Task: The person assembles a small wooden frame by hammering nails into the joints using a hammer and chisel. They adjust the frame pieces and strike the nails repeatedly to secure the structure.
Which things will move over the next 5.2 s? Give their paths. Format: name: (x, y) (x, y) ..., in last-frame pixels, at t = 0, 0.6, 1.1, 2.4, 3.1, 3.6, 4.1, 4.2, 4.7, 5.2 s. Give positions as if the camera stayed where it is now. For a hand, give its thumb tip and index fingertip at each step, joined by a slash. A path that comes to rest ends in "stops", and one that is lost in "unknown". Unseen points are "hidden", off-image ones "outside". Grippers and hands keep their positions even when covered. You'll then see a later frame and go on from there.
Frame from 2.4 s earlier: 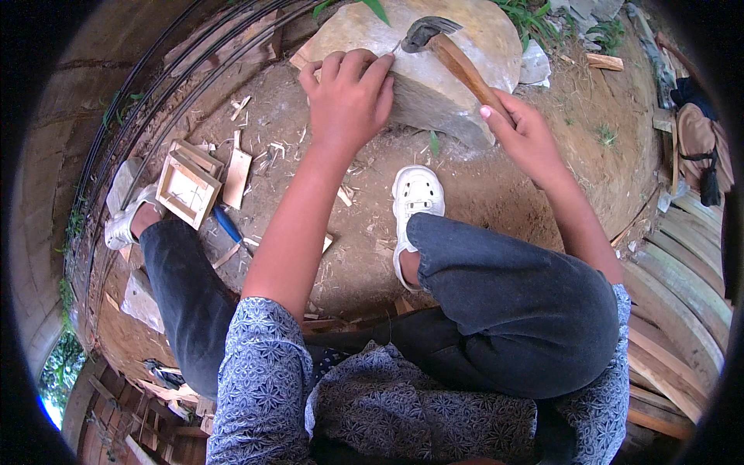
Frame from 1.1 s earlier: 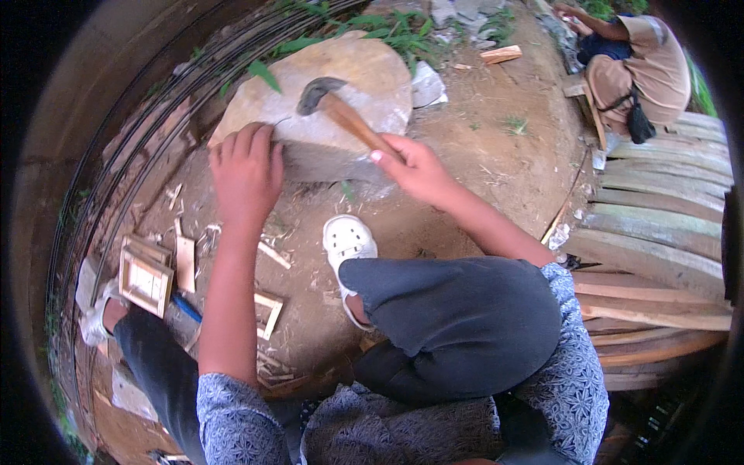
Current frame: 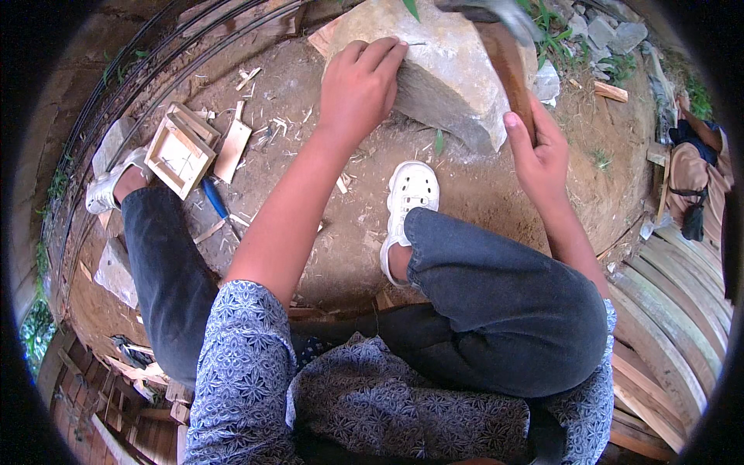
claw hammer with wooden handle: (507, 60) (500, 51) (494, 45) (489, 51) (485, 49) (475, 61) (497, 91) (496, 92) (485, 109) (481, 82)
left hand: (389, 73)/(405, 46) (389, 77)/(407, 47) (387, 77)/(405, 48) (388, 77)/(407, 46) (388, 76)/(405, 44) (389, 76)/(405, 45) (400, 42)/(392, 34) (393, 39)/(384, 30) (255, 195)/(253, 185) (281, 197)/(270, 191)
right hand: (504, 117)/(508, 90) (509, 105)/(517, 82) (510, 105)/(516, 77) (506, 103)/(512, 77) (500, 102)/(502, 79) (499, 106)/(499, 86) (501, 119)/(496, 108) (499, 118)/(492, 110) (488, 120)/(470, 129) (489, 94)/(489, 94)

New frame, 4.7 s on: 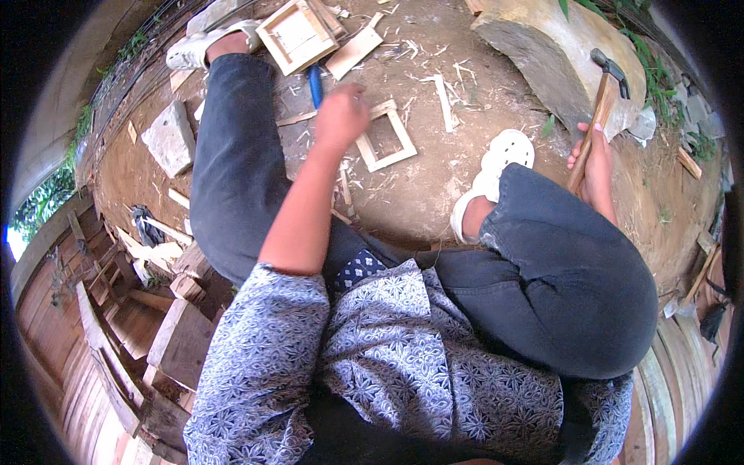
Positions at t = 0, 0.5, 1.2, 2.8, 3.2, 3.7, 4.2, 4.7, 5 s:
claw hammer with wooden handle: (601, 110) (601, 89) (607, 116) (606, 107) stops
small open square wooden frame: (385, 135) (385, 135) (385, 135) (385, 135) (396, 118) (376, 89) (300, 285) outside hidden
left hand: (361, 98)/(361, 89) (384, 111)/(373, 103) (386, 97)/(382, 93) (494, 116)/(488, 111) (419, 154)/(425, 94) (327, 60)/(428, 57) (145, 163)/outside unknown
right hand: (596, 123)/(577, 125) (601, 105)/(598, 105) (629, 95)/(632, 98) (502, 108)/(512, 120) (503, 102)/(507, 114) (535, 91)/(531, 96) unknown

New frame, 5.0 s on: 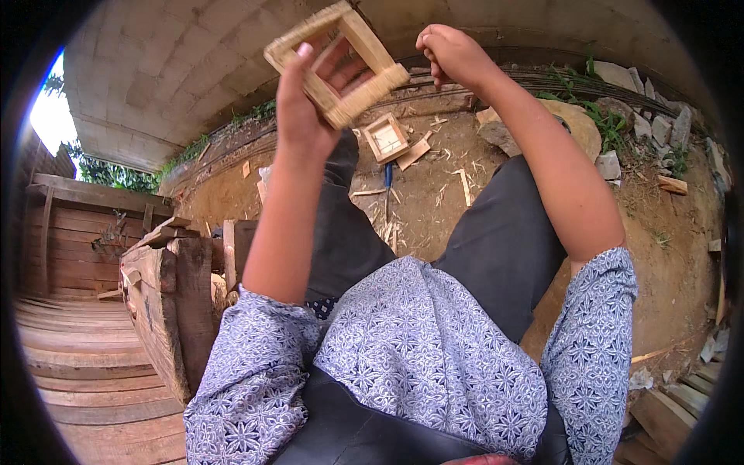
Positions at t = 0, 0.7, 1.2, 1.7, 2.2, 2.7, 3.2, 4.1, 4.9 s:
small open square wooden frame: (337, 65) (446, 52) (455, 48) (402, 47) (371, 49) (388, 43) (384, 38) (422, 50) (381, 86)
left hand: (309, 47)/(335, 32) (433, 35)/(429, 50) (404, 17)/(428, 38) (350, 28)/(386, 30) (311, 30)/(355, 32) (349, 27)/(367, 27) (350, 23)/(371, 24) (435, 73)/(383, 17) (326, 39)/(379, 41)
right hand: (426, 40)/(420, 51) (482, 59)/(486, 60) (496, 50)/(502, 50) (436, 47)/(461, 46) (405, 49)/(433, 51) (429, 37)/(453, 42) (419, 34)/(453, 42) (449, 59)/(454, 72) (489, 194)/(482, 197)

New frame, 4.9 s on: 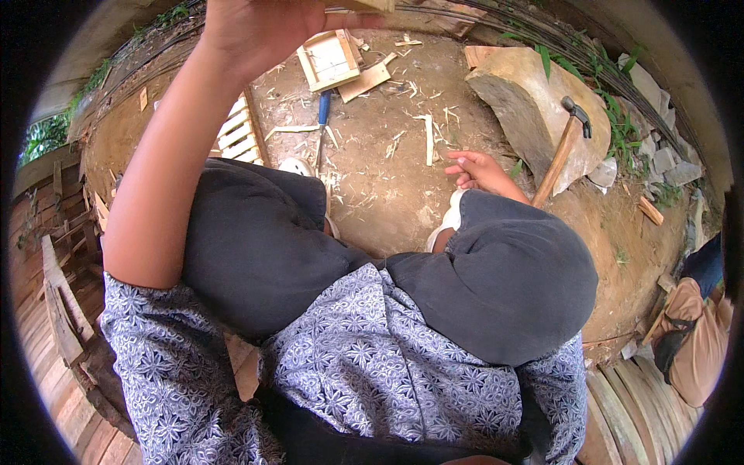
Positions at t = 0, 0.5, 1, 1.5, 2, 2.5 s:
claw hammer with wooden handle: (563, 149) (563, 149) (563, 149) (574, 148) (606, 161) (639, 134)
small open square wooden frame: (355, 6) outside outside (513, 64) (548, 77) (560, 87)
right hand: (461, 158)/(449, 155) (425, 88)/(416, 90) (482, 73)/(480, 62) (542, 170)/(554, 174) (570, 181)/(564, 174) (624, 162)/(626, 158)

